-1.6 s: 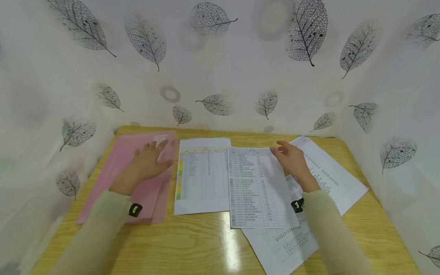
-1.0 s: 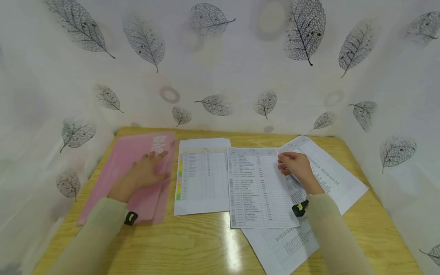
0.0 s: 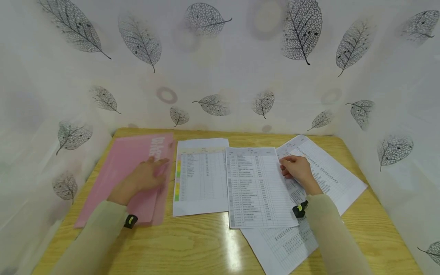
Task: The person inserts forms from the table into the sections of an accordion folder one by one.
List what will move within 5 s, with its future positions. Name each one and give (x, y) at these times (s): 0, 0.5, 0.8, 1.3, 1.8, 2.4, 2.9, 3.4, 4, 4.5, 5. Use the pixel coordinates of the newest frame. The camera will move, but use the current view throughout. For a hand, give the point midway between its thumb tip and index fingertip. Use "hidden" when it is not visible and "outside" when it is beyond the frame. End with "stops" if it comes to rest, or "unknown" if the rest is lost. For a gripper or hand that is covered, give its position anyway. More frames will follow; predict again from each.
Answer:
densely printed form with gray margin: (258, 186) (258, 187) (258, 187) (257, 188) (260, 184) (257, 178) (253, 172) (239, 166) (212, 161) (194, 158) (180, 157)
left hand: (166, 167) (163, 167) (160, 164) (153, 160) (143, 153) (141, 146) (136, 143) stops
right hand: (281, 161) (281, 164) (280, 165) (279, 166) (280, 161) (281, 157) (278, 153) (266, 148) (238, 142) (221, 139) (208, 136)

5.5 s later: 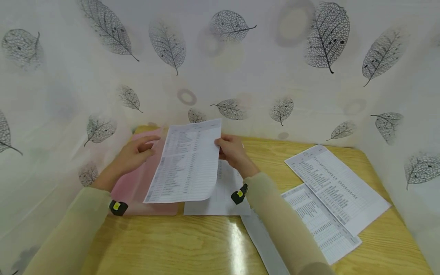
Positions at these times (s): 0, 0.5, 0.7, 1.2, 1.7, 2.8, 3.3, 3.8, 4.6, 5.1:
densely printed form with gray margin: (187, 161) (179, 163) (177, 164) (171, 164) (164, 165) (159, 165) (156, 164) (152, 166) stops
right hand: (214, 141) (205, 141) (202, 142) (194, 142) (183, 144) (177, 147) (175, 152) (172, 153) (171, 153) (168, 154)

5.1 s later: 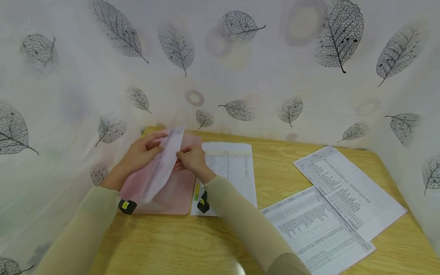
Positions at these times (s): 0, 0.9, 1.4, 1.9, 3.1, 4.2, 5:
right hand: (176, 154) (191, 151) (227, 151) (253, 156) (253, 162) (253, 159) (254, 163)

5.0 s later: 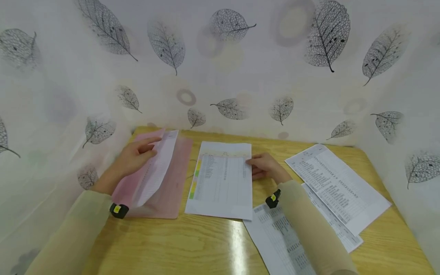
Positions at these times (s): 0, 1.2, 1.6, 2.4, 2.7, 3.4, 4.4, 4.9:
form with yellow and green highlights: (221, 179) (219, 164) (211, 161) (197, 163) (193, 164) (185, 166) (180, 168) (176, 169)
right hand: (246, 162) (246, 154) (240, 150) (226, 150) (223, 150) (215, 151) (208, 153) (201, 154)

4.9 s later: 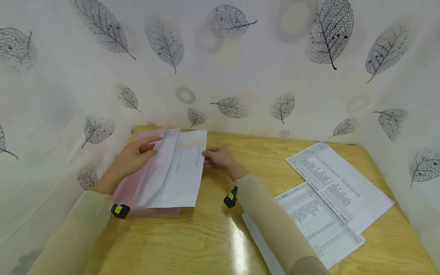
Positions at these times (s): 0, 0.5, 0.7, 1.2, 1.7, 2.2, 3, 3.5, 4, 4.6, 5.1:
right hand: (201, 153) (189, 156) (186, 156) (182, 157) (178, 158) (177, 157) (200, 154) (254, 154) (305, 160) (357, 166) (372, 174)

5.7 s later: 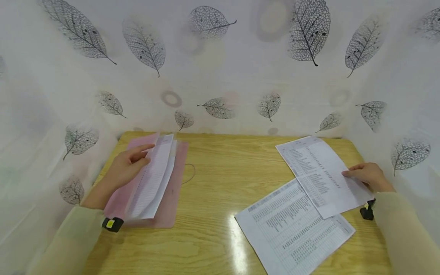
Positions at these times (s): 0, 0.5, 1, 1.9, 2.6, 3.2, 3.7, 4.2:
white form with printed list: (321, 175) (312, 174) (313, 175) (299, 175) (268, 175) (236, 171) (219, 168) (209, 167)
right hand: (349, 175) (339, 174) (333, 173) (322, 171) (293, 171) (261, 167) (244, 166) (235, 165)

